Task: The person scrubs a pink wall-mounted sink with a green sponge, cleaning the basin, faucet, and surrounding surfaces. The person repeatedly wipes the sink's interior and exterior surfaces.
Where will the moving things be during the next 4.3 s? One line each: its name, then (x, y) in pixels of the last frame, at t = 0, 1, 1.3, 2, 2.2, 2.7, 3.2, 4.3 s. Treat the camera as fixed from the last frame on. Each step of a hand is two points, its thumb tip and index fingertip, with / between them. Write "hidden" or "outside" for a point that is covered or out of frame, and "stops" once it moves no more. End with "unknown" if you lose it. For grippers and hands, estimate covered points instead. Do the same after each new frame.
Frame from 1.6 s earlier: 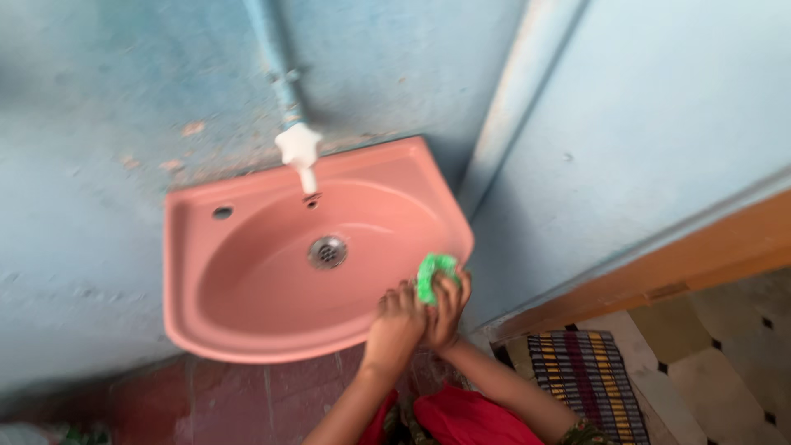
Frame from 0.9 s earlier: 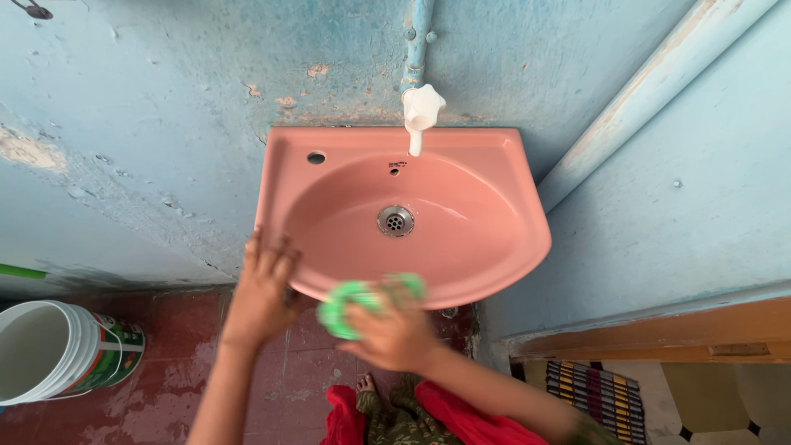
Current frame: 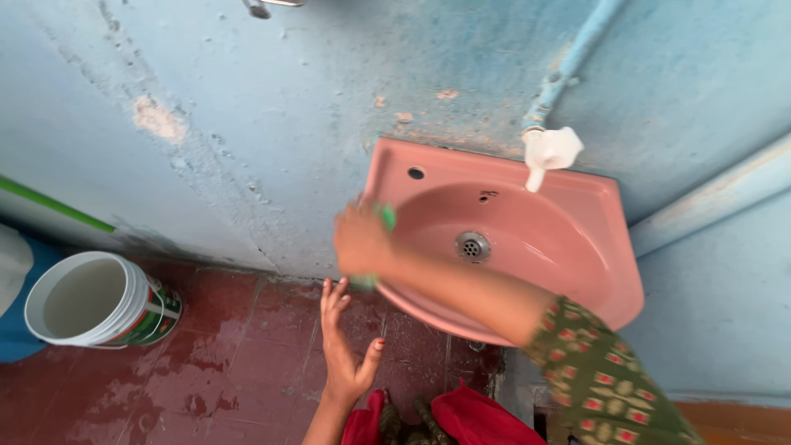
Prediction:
green sponge: (377, 235) (491, 185) (534, 200) (482, 189) (600, 220) (499, 193) (463, 172) (481, 197)
left hand: (381, 337)/(347, 294) (411, 235)/(389, 184) (405, 194)/(383, 161) (418, 217)/(413, 169) (419, 210)/(429, 168) (425, 179)/(412, 147) (421, 160)/(403, 144) (387, 168)/(389, 156)
right hand: (350, 254)/(354, 232) (497, 198)/(492, 176) (510, 217)/(523, 185) (491, 210)/(478, 177) (581, 235)/(589, 209) (481, 219)/(488, 217) (457, 197)/(454, 161) (471, 213)/(478, 191)

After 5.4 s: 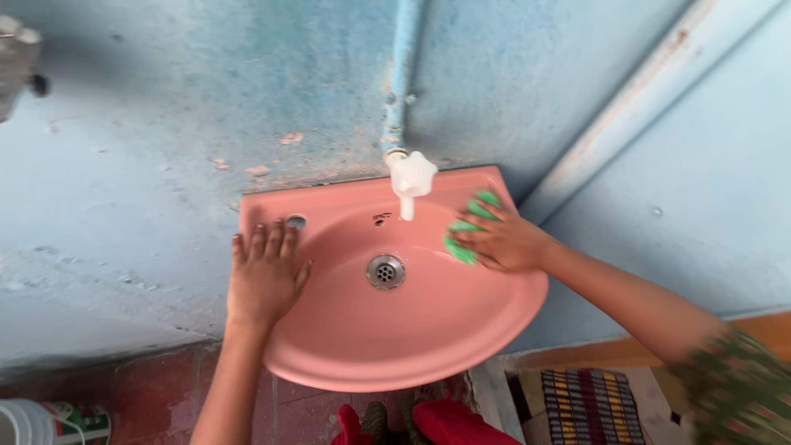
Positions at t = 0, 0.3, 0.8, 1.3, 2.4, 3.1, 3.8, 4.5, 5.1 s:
green sponge: (472, 229) (340, 242) (430, 316) (427, 297) (323, 270) (317, 281) (358, 332) (363, 274) (457, 241)
left hand: (307, 261)/(287, 223) (298, 253)/(289, 226) (300, 251)/(290, 226) (296, 250)/(289, 227) (301, 250)/(293, 228) (285, 239)/(289, 219) stops
right hand: (476, 258)/(451, 236) (363, 265)/(328, 268) (433, 340)/(414, 317) (427, 331)/(406, 315) (339, 301)/(315, 289) (339, 276)/(312, 292) (369, 340)/(362, 317) (348, 304)/(346, 290) (466, 268)/(437, 251)

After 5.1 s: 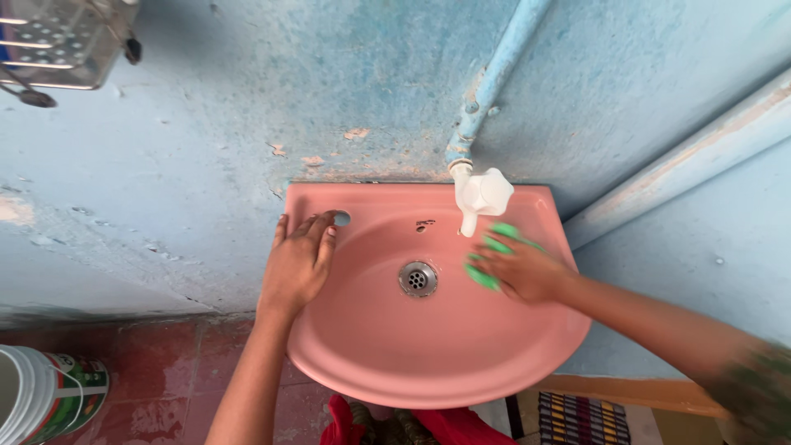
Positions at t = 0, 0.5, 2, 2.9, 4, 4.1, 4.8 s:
green sponge: (494, 256) (355, 244) (542, 311) (337, 208) (554, 272) (558, 306) (459, 364)
left hand: (327, 229)/(331, 212) (316, 225)/(318, 201) (411, 353)/(390, 315) (333, 282)/(314, 232) (551, 335)/(550, 266) (538, 371)/(525, 307) (414, 387)/(399, 341)
right hand: (500, 284)/(472, 263) (375, 272)/(346, 275) (517, 336)/(505, 319) (326, 252)/(314, 218) (567, 293)/(549, 273) (558, 319)/(538, 306) (457, 396)/(448, 362)

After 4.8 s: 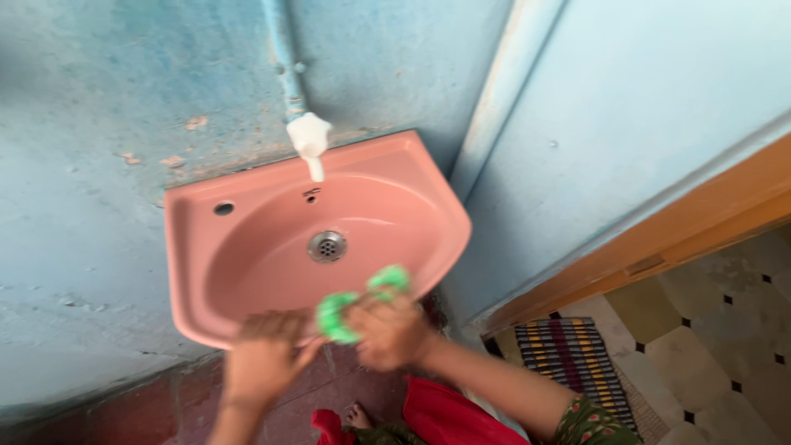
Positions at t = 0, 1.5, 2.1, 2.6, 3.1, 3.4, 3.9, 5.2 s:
green sponge: (358, 307) (468, 256) (208, 310) (437, 245) (179, 288) (210, 210) (274, 188) (382, 139)
left hand: (323, 338)/(305, 303) (434, 324)/(434, 296) (201, 346)/(196, 311) (373, 325)/(351, 304) (162, 319)/(145, 290) (241, 276)/(184, 255) (274, 264)/(249, 212) (248, 210)/(203, 181)
right hand: (359, 333)/(350, 308) (456, 281)/(460, 252) (217, 355)/(202, 332) (427, 266)/(421, 260) (195, 316)/(162, 285) (215, 236)/(200, 210) (279, 215)/(270, 195) (359, 173)/(340, 158)

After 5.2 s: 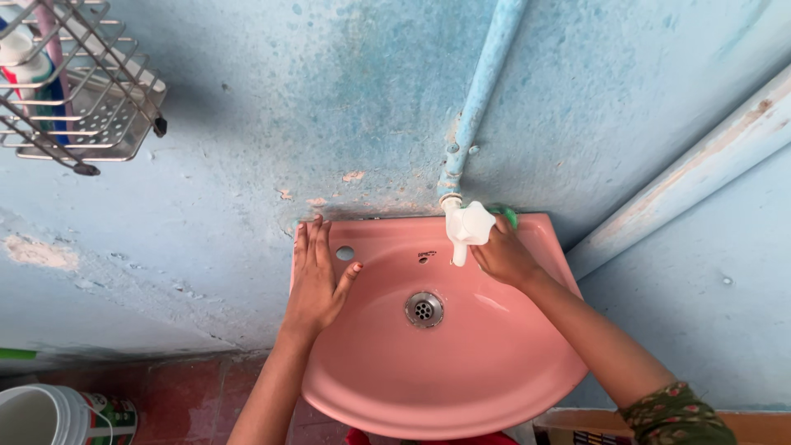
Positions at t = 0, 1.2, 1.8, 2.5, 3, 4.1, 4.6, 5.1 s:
green sponge: (502, 218) (529, 240) (387, 249) (338, 355) (507, 260) (469, 299) (436, 251) (348, 341)
left hand: (361, 262)/(324, 222) (354, 289)/(339, 241) (315, 245)/(311, 221) (333, 317)/(317, 284) (395, 297)/(385, 253) (379, 262)/(364, 229) (377, 262)/(364, 228) (358, 243)/(359, 222)
right hand: (467, 243)/(454, 226) (493, 251)/(517, 227) (374, 279)/(367, 242) (339, 391)/(311, 361) (504, 291)/(480, 270) (468, 335)/(446, 305) (445, 288)/(417, 274) (350, 371)/(339, 339)

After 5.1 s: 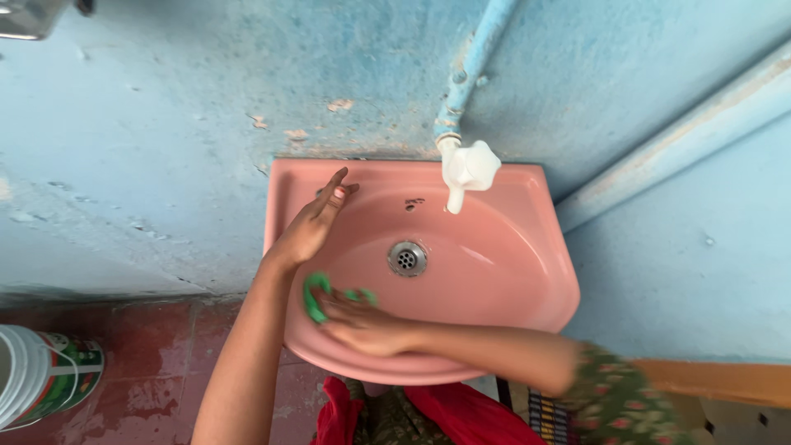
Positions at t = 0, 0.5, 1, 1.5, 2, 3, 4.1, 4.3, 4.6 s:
green sponge: (331, 298) (492, 266) (319, 306) (479, 295) (308, 280) (437, 358) (562, 287) (476, 341) (321, 288)
left hand: (343, 193)/(343, 170) (356, 209)/(347, 177) (351, 205)/(345, 175) (356, 217)/(348, 186) (293, 234)/(316, 213) (355, 376)/(357, 348) (490, 386)/(490, 337) (382, 360)/(378, 332) (297, 304)/(299, 260)
right hand: (334, 329)/(320, 296) (491, 303)/(467, 277) (343, 332)/(315, 301) (465, 309)/(452, 294) (305, 313)/(299, 281) (424, 404)/(421, 368) (546, 310)/(525, 292) (481, 369)/(456, 343) (319, 319)/(302, 278)

